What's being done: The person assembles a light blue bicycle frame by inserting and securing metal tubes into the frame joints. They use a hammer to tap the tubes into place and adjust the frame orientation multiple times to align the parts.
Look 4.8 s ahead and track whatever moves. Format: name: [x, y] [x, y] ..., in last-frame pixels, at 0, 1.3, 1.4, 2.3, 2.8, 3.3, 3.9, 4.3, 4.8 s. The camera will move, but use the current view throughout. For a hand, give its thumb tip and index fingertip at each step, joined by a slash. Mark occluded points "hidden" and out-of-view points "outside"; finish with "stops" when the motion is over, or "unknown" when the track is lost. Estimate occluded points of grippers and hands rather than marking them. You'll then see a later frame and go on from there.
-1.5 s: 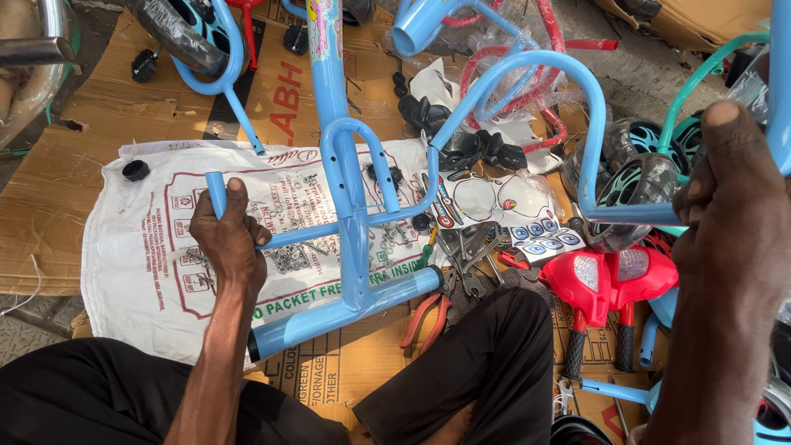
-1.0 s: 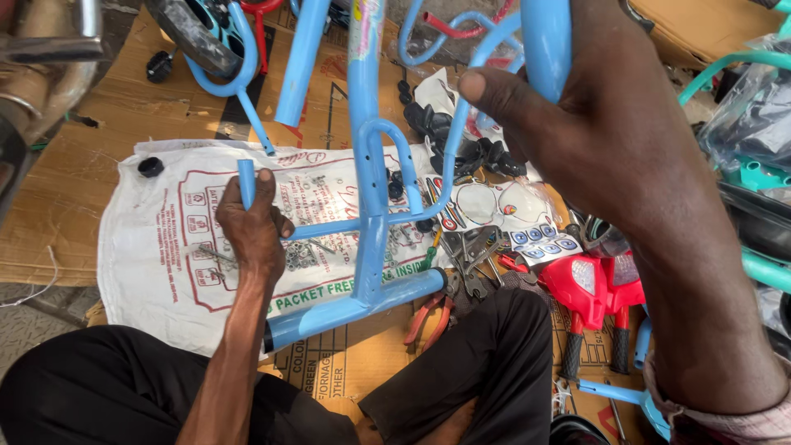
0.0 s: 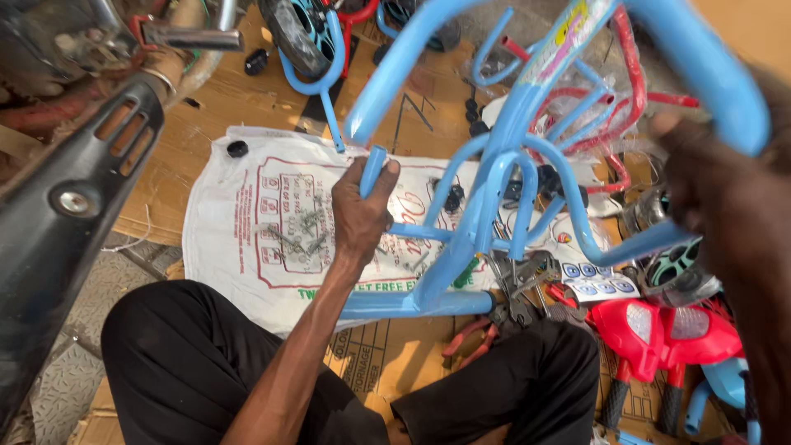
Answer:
light blue tricycle frame with sticker: [486, 198] [473, 187] [469, 184] [460, 184] [444, 192] [469, 185] [497, 187] [509, 193] [510, 193]
light blue bent U-shaped tube: [704, 62] [567, 80] [555, 85] [470, 100] [449, 120] [516, 286] [591, 272] [582, 284] [552, 331]
left hand: [392, 162]/[386, 182] [378, 164]/[376, 188] [375, 164]/[376, 184] [367, 157]/[369, 174] [330, 142]/[349, 158] [377, 140]/[371, 161] [410, 146]/[401, 165] [427, 154]/[414, 171] [428, 156]/[415, 176]
right hand: [632, 130]/[688, 66] [521, 142]/[571, 46] [518, 150]/[570, 50] [448, 197]/[495, 118] [432, 226]/[474, 132] [439, 272]/[482, 183] [591, 150]/[558, 158] [594, 144]/[550, 161] [629, 166]/[582, 172]

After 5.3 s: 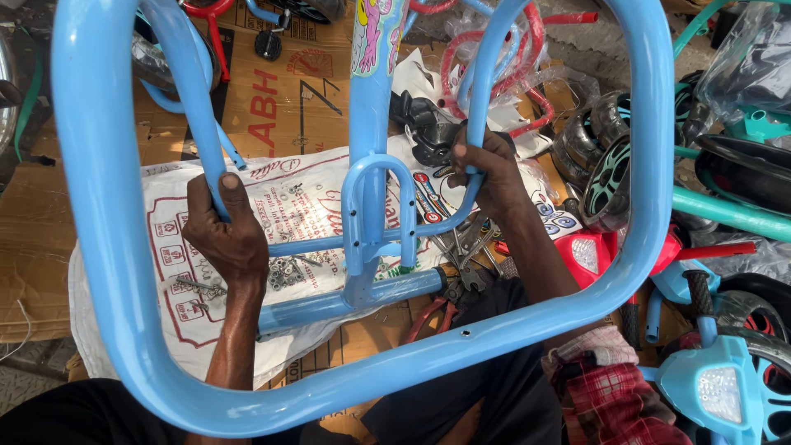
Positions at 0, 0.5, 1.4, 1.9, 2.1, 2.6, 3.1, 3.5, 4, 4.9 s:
light blue tricycle frame with sticker: [368, 185] [388, 193] [391, 143] [402, 177] [421, 174] [412, 172] [384, 162] [335, 176] [329, 166] [325, 152]
light blue bent U-shaped tube: [463, 342] [491, 338] [252, 163] [174, 65] [210, 81] outside [521, 26] [479, 6] outside [471, 24]
left hand: [228, 176]/[239, 195] [213, 182]/[253, 192] [255, 124]/[274, 112] [529, 248]/[484, 207] [542, 232]/[504, 189] [527, 233]/[481, 190] [486, 240]/[456, 178] [466, 238]/[436, 196] [480, 228]/[441, 196] [465, 205]/[457, 177]
right hand: [463, 146]/[466, 151] [501, 136]/[480, 156] [548, 99]/[511, 145] [565, 114]/[519, 162] [562, 131]/[521, 167] [524, 133]/[499, 131] [483, 128]/[463, 87] [444, 125]/[430, 107] outside/[444, 54] outside/[451, 46]

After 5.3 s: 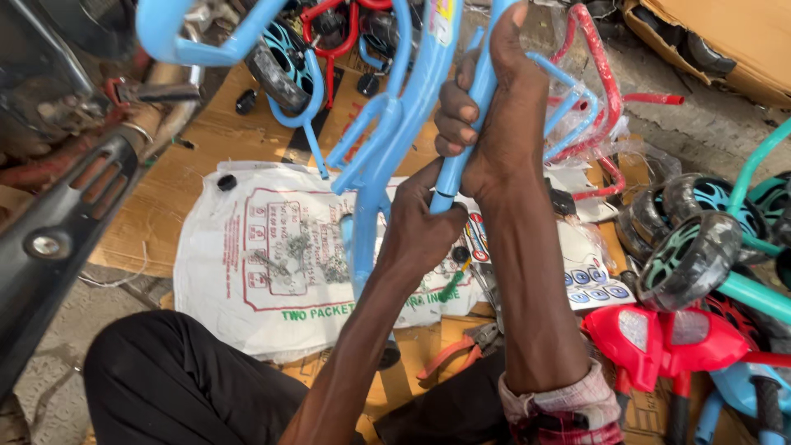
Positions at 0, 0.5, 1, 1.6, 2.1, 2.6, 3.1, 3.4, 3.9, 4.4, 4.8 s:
light blue tricycle frame with sticker: [395, 136] [406, 101] [462, 163] [502, 211] [496, 230] [496, 236] [485, 250] [488, 246] [482, 247] [462, 246] [469, 244]
light blue bent U-shaped tube: [488, 68] [510, 33] [625, 103] [644, 194] [624, 196] [626, 211] [582, 161] [578, 141] [586, 148] [581, 158] [574, 170]
left hand: [456, 209]/[468, 182] [465, 149]/[468, 121] [510, 246]/[516, 215] [533, 286]/[535, 281] [520, 302]/[511, 290] [514, 303]/[506, 293] [507, 322]/[501, 311] [519, 320]/[512, 297] [509, 251]/[510, 218] [502, 255]/[493, 234] [519, 255]/[494, 234]
right hand: [530, 10]/[475, 86] outside/[509, 27] [614, 158]/[560, 175] [619, 234]/[583, 242] [574, 264]/[559, 278] [564, 272]/[557, 283] [578, 263]/[568, 277] [579, 246]/[567, 262] [573, 260]/[562, 272] [562, 250]/[553, 267] [587, 274]/[550, 274]

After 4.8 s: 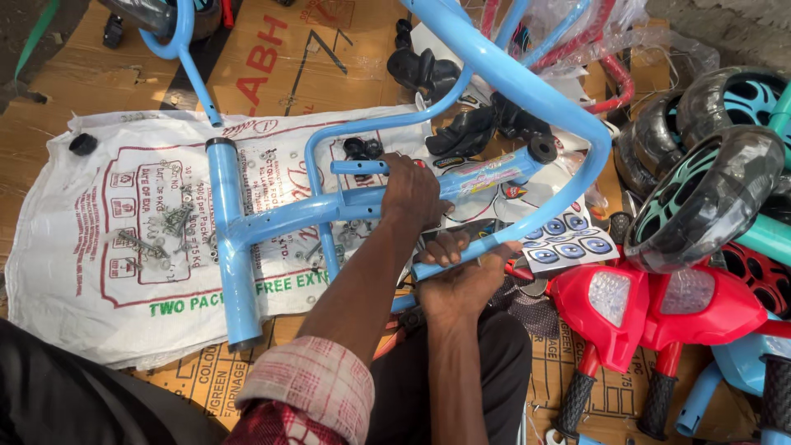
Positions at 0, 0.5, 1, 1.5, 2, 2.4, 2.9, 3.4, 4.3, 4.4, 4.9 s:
light blue tricycle frame with sticker: [377, 201] [378, 194] [382, 194] [382, 194] [380, 200] [364, 198] [343, 201] [346, 198] [354, 191] stops
light blue bent U-shaped tube: [507, 72] [503, 62] [493, 74] [489, 86] [499, 94] [533, 100] [522, 125] [515, 125] [551, 123] [521, 105] [525, 99]
left hand: [448, 212]/[415, 184] [455, 197]/[420, 187] [456, 200]/[425, 193] [459, 196]/[429, 189] [456, 203]/[431, 195] [436, 201]/[412, 176] [380, 333]/[368, 299] [386, 312]/[390, 272] [395, 299]/[398, 271] [396, 293]/[403, 268] [388, 300]/[386, 284]
right hand: [528, 246]/[468, 251] [526, 235]/[473, 244] [537, 243]/[480, 253] [534, 243]/[480, 254] [527, 242]/[473, 252] [485, 225]/[457, 232] [463, 219]/[455, 242] [482, 216]/[466, 240] [481, 218]/[470, 237] [483, 216]/[471, 234] [496, 231]/[460, 242]

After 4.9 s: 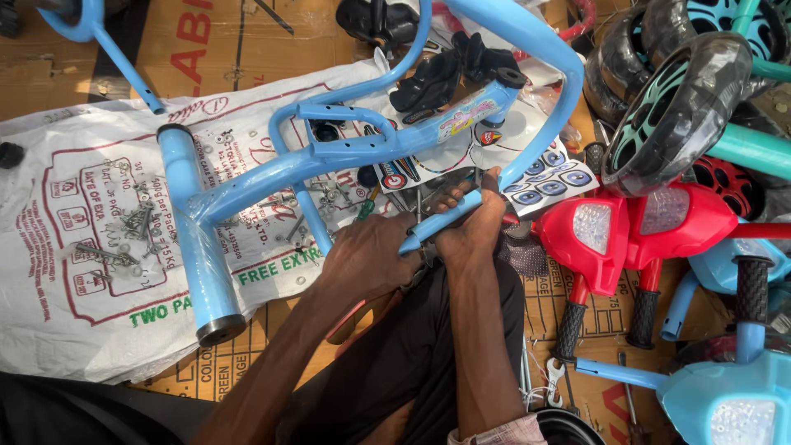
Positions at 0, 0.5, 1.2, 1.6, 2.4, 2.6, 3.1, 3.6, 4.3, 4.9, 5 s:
light blue tricycle frame with sticker: [352, 151] [356, 150] [366, 140] [203, 66] outside [26, 77] [57, 92] [221, 89] [318, 173] [268, 193] [278, 188]
light blue bent U-shaped tube: [519, 25] [550, 50] [596, 64] outside outside outside outside outside outside outside outside
left hand: [410, 257]/[404, 242] [409, 252]/[423, 228] [418, 240]/[435, 216] [354, 179]/[354, 169] [229, 221]/[237, 187] [240, 214]/[252, 195] [232, 234]/[232, 196] [340, 233]/[329, 221] [364, 282]/[360, 274] [269, 197]/[263, 191] [262, 147]/[243, 131]
right hand: [502, 172]/[468, 189] [490, 167]/[474, 188] [510, 156]/[488, 183] outside/[371, 56] [40, 5]/[122, 128] [8, 0]/[99, 127] [78, 13]/[154, 105] outside/[194, 87] [499, 69]/[454, 108] [500, 170]/[480, 175] [485, 192]/[468, 201]

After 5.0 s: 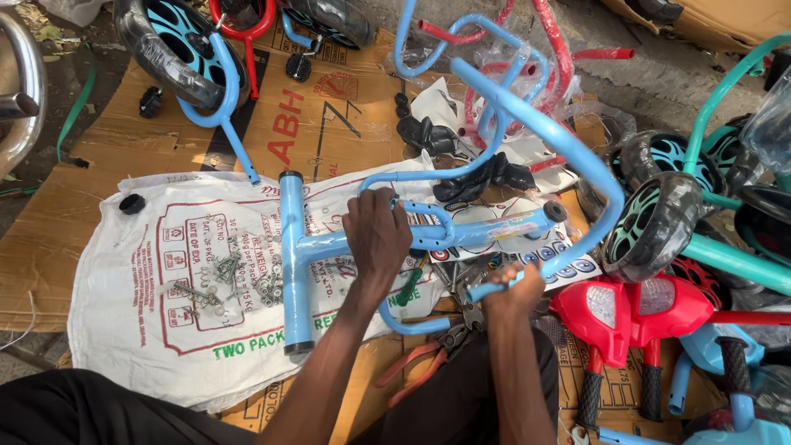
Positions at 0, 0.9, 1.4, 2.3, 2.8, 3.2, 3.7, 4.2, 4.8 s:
light blue tricycle frame with sticker: [408, 236] [402, 237] [392, 235] [377, 233] [377, 220] [374, 228] [368, 225] [353, 220] [343, 233]
light blue bent U-shaped tube: [538, 121] [496, 76] [470, 129] [482, 130] [510, 48] [555, 19] [519, 89] [475, 95] [454, 279]
left hand: [404, 206]/[390, 194] [395, 201]/[374, 220] [394, 210]/[372, 220] [377, 209]/[354, 217] [392, 209]/[367, 215] [393, 219]/[367, 218] [381, 214]/[356, 215] [353, 198]/[328, 203] [218, 137]/[249, 151]
right hand: [536, 259]/[524, 265] [499, 236]/[513, 241] [476, 171]/[506, 121] [460, 154]/[478, 140] [507, 67]/[528, 43] [538, 39]/[540, 11] [503, 110]/[508, 82] [459, 106]/[463, 110] [485, 247]/[450, 259]

